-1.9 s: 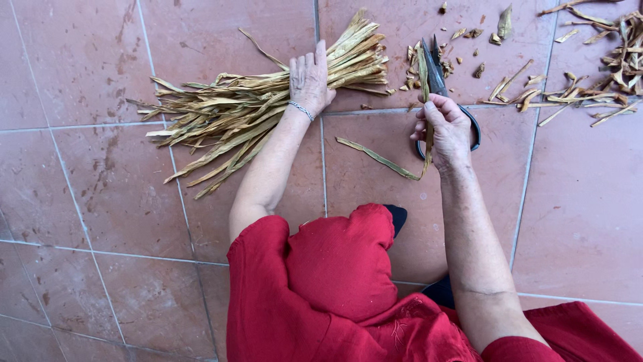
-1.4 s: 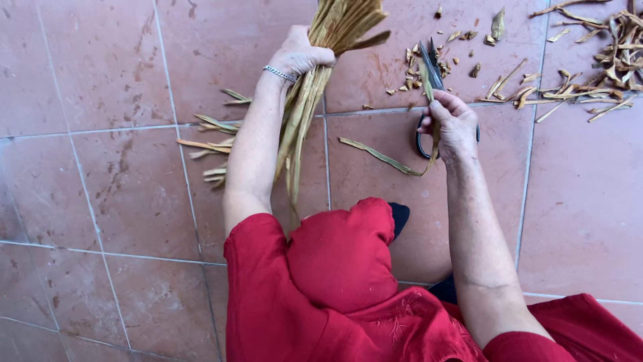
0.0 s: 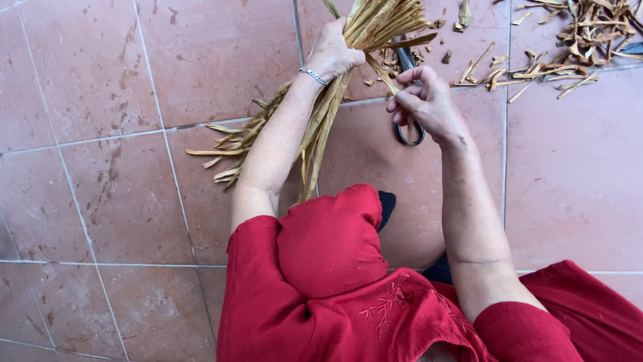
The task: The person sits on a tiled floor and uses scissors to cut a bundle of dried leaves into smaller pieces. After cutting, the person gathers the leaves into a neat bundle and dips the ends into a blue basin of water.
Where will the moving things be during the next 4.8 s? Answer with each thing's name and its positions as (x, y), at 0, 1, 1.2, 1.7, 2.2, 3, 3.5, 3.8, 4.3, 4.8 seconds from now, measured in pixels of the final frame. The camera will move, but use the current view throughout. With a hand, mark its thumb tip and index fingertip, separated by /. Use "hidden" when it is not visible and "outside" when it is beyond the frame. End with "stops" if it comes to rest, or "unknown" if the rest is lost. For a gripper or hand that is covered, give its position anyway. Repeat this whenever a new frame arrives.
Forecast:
bundle of dried leaves: (327, 90) (336, 122) (340, 99) (316, 117) (317, 124) (331, 122) (342, 121) (333, 122) (322, 120) (327, 120)
single dried leaf strip: (380, 72) (371, 90) (365, 65) (373, 77) (382, 82) (384, 84) (380, 82) (377, 85) (385, 82) (386, 78)
left hand: (362, 58)/(357, 31) (378, 121)/(390, 52) (376, 90)/(381, 40) (376, 98)/(370, 54) (371, 83)/(376, 68) (374, 88)/(382, 80) (372, 79)/(378, 72) (374, 77)/(378, 70) (379, 89)/(383, 79) (373, 79)/(366, 82)
right hand: (398, 90)/(397, 81) (407, 70)/(400, 72) (404, 86)/(391, 85) (384, 98)/(385, 90) (389, 95)/(389, 87) (386, 90)/(390, 84) (378, 89)/(381, 78) (384, 87)/(387, 86) (390, 87)/(389, 88) (399, 88)/(402, 88)

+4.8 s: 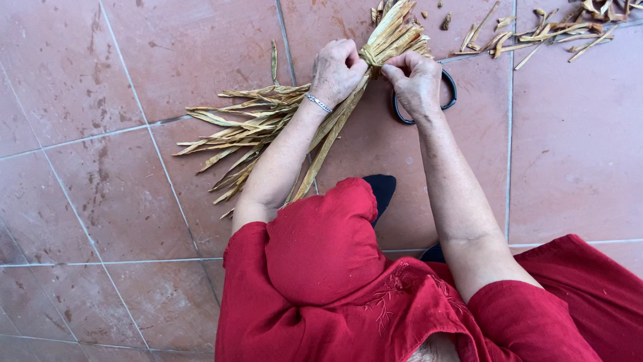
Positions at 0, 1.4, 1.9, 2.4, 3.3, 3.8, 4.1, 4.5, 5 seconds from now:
bundle of dried leaves: (311, 109) (311, 106) (287, 83) (303, 46) (295, 60) (392, 81) (392, 86) (425, 62) (436, 32)
single dried leaf strip: (371, 57) (325, 73) (294, 39) outside outside (423, 15) outside outside outside
black-handled scissors: (442, 80) (442, 80) (442, 80) (442, 80) (435, 58) (462, 62) (479, 71) (506, 14) outside
black-handled scissors: hidden hidden hidden (516, 15) (455, 41) (480, 41) (500, 45) (515, 1) (622, 11)
left hand: (357, 59)/(350, 63) (331, 103)/(323, 83) (308, 76)/(299, 60) (321, 26)/(309, 6) (320, 34)/outside (423, 71)/(398, 22) (351, 89)/(397, 56) (412, 135)/(441, 92) (398, 131)/(408, 106)

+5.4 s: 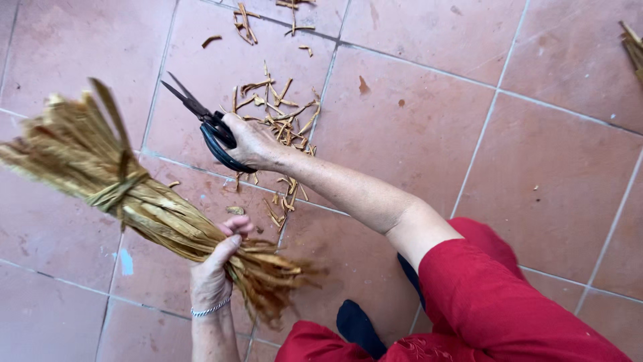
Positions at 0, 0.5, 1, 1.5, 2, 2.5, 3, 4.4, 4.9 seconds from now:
bundle of dried leaves: (156, 213) (185, 273) (210, 328) (152, 262) (183, 149) (158, 109) (121, 103) (98, 92) (99, 94)
single dried leaf strip: (119, 191) (159, 254) (197, 302) (128, 234) (169, 116) (136, 78) (100, 64) (73, 56) (75, 57)
black-handled scissors: (209, 123) (227, 303) outside (182, 324) (214, 186) (209, 127) (180, 129) (166, 122) (165, 124)
black-handled scissors: (214, 120) (251, 259) (254, 349) (202, 275) (226, 168) (214, 126) (179, 126) (161, 117) (159, 118)
bunch of thin pale strips: hidden hidden hidden hidden (279, 30) (279, 30) (282, 61) (292, 50) (354, 37)
left hand: (235, 240)/(229, 230) (252, 313)/(248, 294) outside/(248, 354) (201, 298)/(198, 287) (226, 193)/(223, 183) (217, 157)/(211, 146) (183, 159)/(177, 146) (164, 149)/(158, 136) (164, 152)/(158, 139)
right hand: (213, 154)/(220, 128) (263, 286)/(260, 267) outside/(244, 360) (290, 288)/(288, 282) (352, 121)/(354, 106) (332, 105)/(337, 79) (317, 97)/(320, 100) (319, 84)/(319, 73) (351, 47)/(351, 47)

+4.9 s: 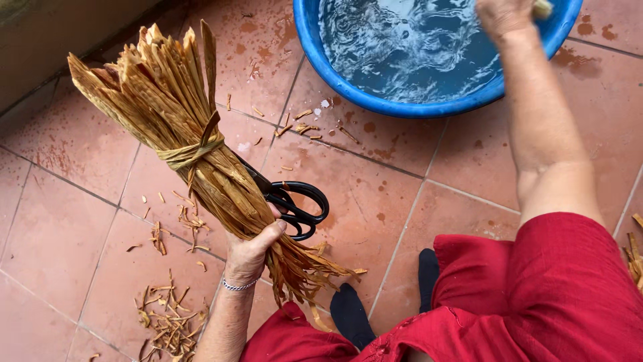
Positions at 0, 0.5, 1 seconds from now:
bundle of dried leaves: (216, 181) (211, 172) (204, 164)
single dried leaf strip: (192, 152) (186, 143) (178, 133)
black-handled scissors: (277, 203) (277, 194) (270, 183)
black-handled scissors: (271, 189) (271, 179) (263, 171)
bunch of thin pale strips: (532, 9) (429, 64) hidden
left hand: (281, 226)/(274, 213) (279, 216)/(271, 203) (275, 207)/(267, 194)
right hand: (478, 23)/(477, 22) (425, 55)/(422, 52) outside

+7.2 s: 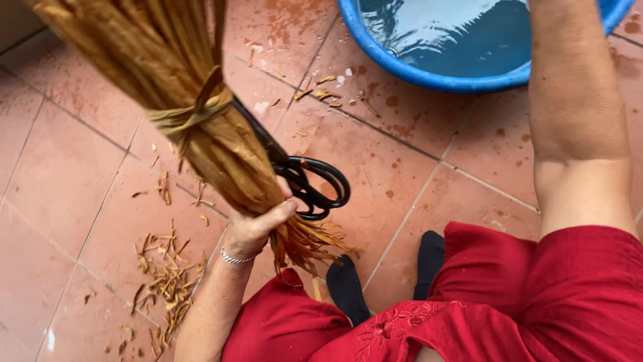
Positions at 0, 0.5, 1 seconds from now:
bundle of dried leaves: (216, 146) (189, 191) (128, 193)
single dried leaf strip: (189, 113) (158, 168) (69, 162)
black-handled scissors: (291, 179) (261, 208) (222, 204)
black-handled scissors: (287, 165) (256, 195) (210, 190)
left hand: (290, 206)/(285, 197) (270, 236)/(261, 224) (229, 231)/(218, 216)

